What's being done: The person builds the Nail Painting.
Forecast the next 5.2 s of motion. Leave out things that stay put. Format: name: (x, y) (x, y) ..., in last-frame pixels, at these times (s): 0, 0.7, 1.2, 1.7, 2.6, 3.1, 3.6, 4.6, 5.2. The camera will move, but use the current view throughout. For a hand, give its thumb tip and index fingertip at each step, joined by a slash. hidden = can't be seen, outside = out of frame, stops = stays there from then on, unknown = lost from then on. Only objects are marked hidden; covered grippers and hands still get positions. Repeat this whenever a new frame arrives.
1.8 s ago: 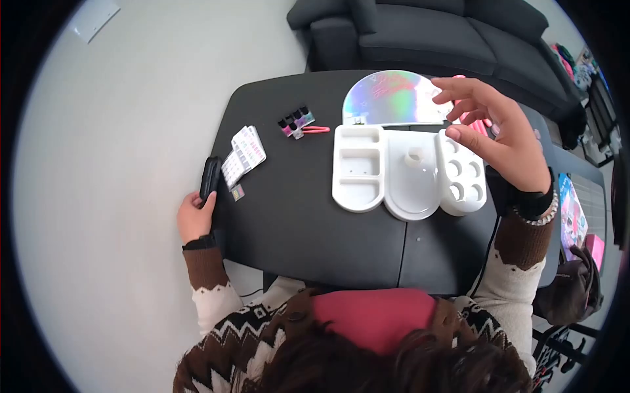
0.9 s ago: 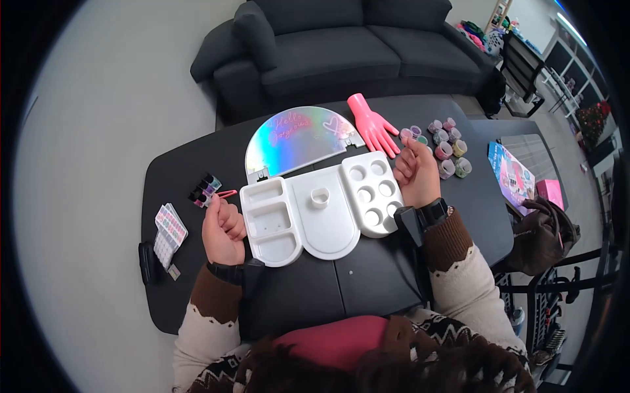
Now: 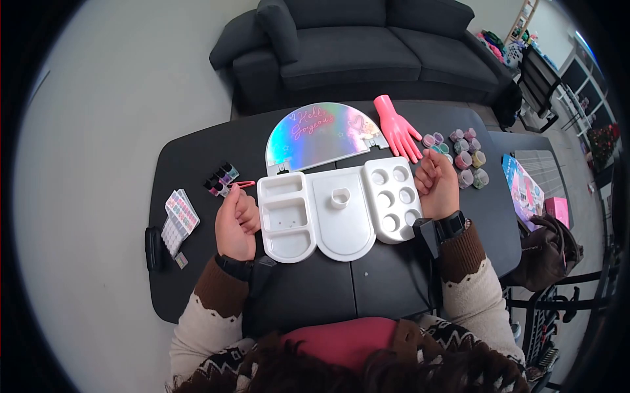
holographic semicircular backboard: (321, 135) (321, 135) (321, 133) (319, 113) (331, 145) (331, 148) (330, 153) (321, 150) (318, 150)
pink glitter pot: (429, 140) hidden hidden hidden hidden hidden hidden (427, 139) (372, 159)
left hand: (232, 181)/(233, 212) (253, 161)/(269, 148) (261, 144)/(271, 140) (255, 145)/(240, 123) (272, 167)/(276, 155) (275, 172)/(275, 170) (273, 180)/(276, 173) (269, 189)/(272, 181) (267, 190)/(270, 181)
right hand: (431, 148)/(423, 150) (411, 111)/(389, 114) (384, 106)/(381, 117) (392, 127)/(385, 123) (401, 143)/(403, 139) (400, 146)/(403, 140) (396, 144)/(399, 139) (426, 136)/(427, 130) (369, 162)/(369, 153)

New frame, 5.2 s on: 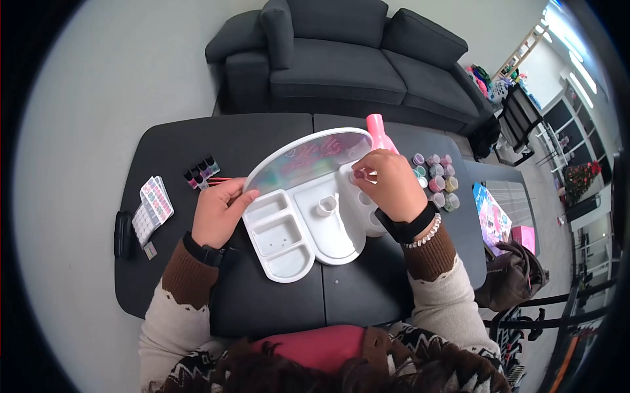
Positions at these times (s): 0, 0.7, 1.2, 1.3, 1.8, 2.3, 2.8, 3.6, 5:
purple glitter pot: (418, 159) (420, 157) (421, 155) (421, 150) (382, 169) stops
teal glitter pot: (419, 171) (419, 171) (419, 171) (419, 171) (418, 172) (416, 172) (415, 173) (371, 197) (371, 198)
green glitter pot: hidden hidden hidden (422, 170) (422, 170) (422, 170) (422, 170) (422, 170) (391, 188)
right hand: (357, 177)/(357, 168) (371, 180)/(374, 165) (418, 156)/(418, 148) (415, 151)/(416, 142) (378, 172)/(382, 162) (372, 174)/(384, 171) (416, 175)/(421, 165) (369, 202)/(376, 193) (392, 194)/(392, 183)

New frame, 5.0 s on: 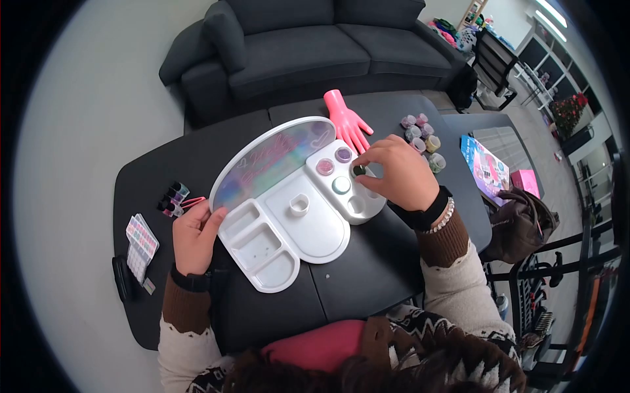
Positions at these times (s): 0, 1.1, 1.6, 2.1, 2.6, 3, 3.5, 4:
white glitter pot: (398, 150) (398, 150) (398, 150) (401, 150) (375, 187) (373, 191) hidden hidden
right hand: (362, 175)/(360, 164) (369, 206)/(362, 195) (361, 210)/(359, 197) (403, 153)/(398, 142) (380, 191)/(378, 177) (376, 196)/(378, 183) (350, 195)/(341, 180) (345, 193)/(342, 179)

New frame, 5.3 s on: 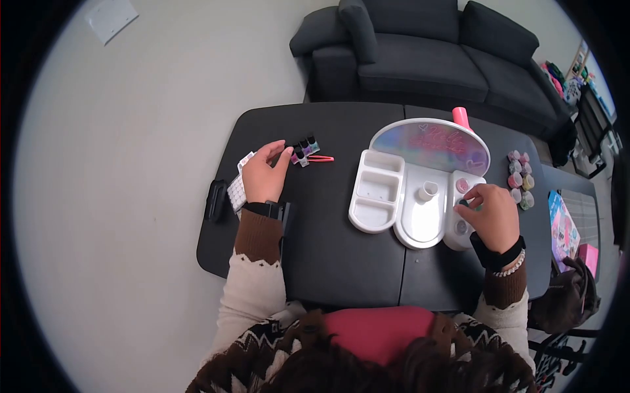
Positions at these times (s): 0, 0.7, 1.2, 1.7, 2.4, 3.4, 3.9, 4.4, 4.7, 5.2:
pink nail polish bottle: (293, 157) (356, 169) (365, 174) (368, 174) (353, 174) stops
light pink nail polish bottle: (299, 151) hidden hidden hidden hidden (322, 154) (347, 189) (362, 178) stops
left hand: (288, 147)/(281, 139) (343, 167)/(348, 156) (349, 177)/(353, 163) (300, 141)/(294, 135) (294, 137)/(294, 136) (300, 144)/(302, 132) (341, 174)/(345, 168) (310, 149)/(297, 135) stops
right hand: (463, 208)/(471, 198) (460, 193)/(468, 190) (465, 193)/(464, 195) (439, 211)/(435, 210) (359, 176)/(356, 163) (348, 168)/(346, 137) (349, 193)/(351, 182) (365, 181)/(367, 171) (359, 177)/(362, 168) (360, 179)/(369, 166)

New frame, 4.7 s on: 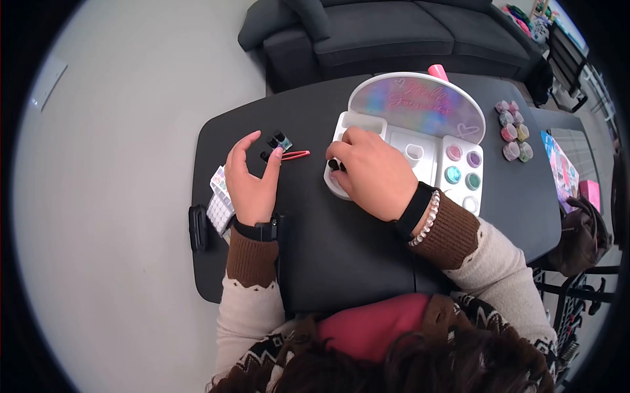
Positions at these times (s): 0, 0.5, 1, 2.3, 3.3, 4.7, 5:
purple nail polish bottle: (275, 145) (275, 145) (275, 145) (359, 166) hidden (358, 176) (358, 176)
teal nail polish bottle: (283, 140) (283, 140) (283, 140) (283, 140) (339, 160) (367, 177) (367, 177)
silver nail polish bottle: (266, 156) (266, 156) (266, 156) (266, 156) hidden (339, 186) (348, 182)
left hand: (277, 149)/(257, 133) (280, 151)/(261, 134) (279, 151)/(266, 135) (286, 152)/(250, 121) (332, 152)/(327, 137) (331, 186)/(335, 173) (339, 184)/(336, 172)
right hand: (341, 169)/(342, 159) (343, 172)/(350, 154) (347, 171)/(346, 148) (349, 163)/(362, 154) (349, 167)/(349, 141) (439, 141)/(441, 127) (461, 130)/(456, 122)

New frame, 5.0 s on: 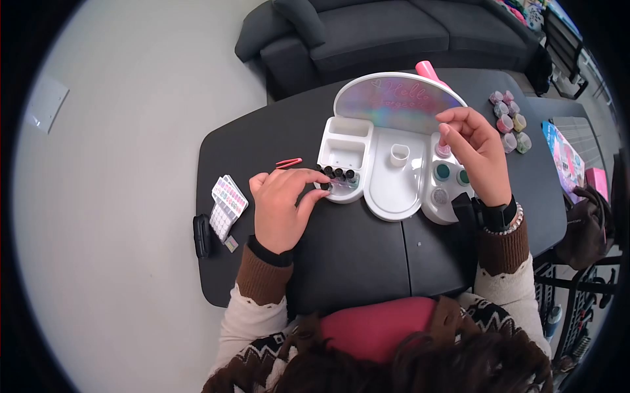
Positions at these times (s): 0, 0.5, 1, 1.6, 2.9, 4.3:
pink tweezers: (288, 163) (289, 163) (343, 198) (356, 188) (346, 198) (346, 198)
left hand: (325, 189)/(321, 178) (282, 166)/(279, 155) (335, 198)/(332, 189) (318, 177)/(300, 148) (277, 162)/(294, 156) (273, 161)/(287, 159)
right hand: (442, 126)/(438, 118) (435, 136)/(432, 129) (364, 216)/(361, 198) (372, 194)/(375, 188) (450, 140)/(461, 121) (448, 138)/(453, 124)

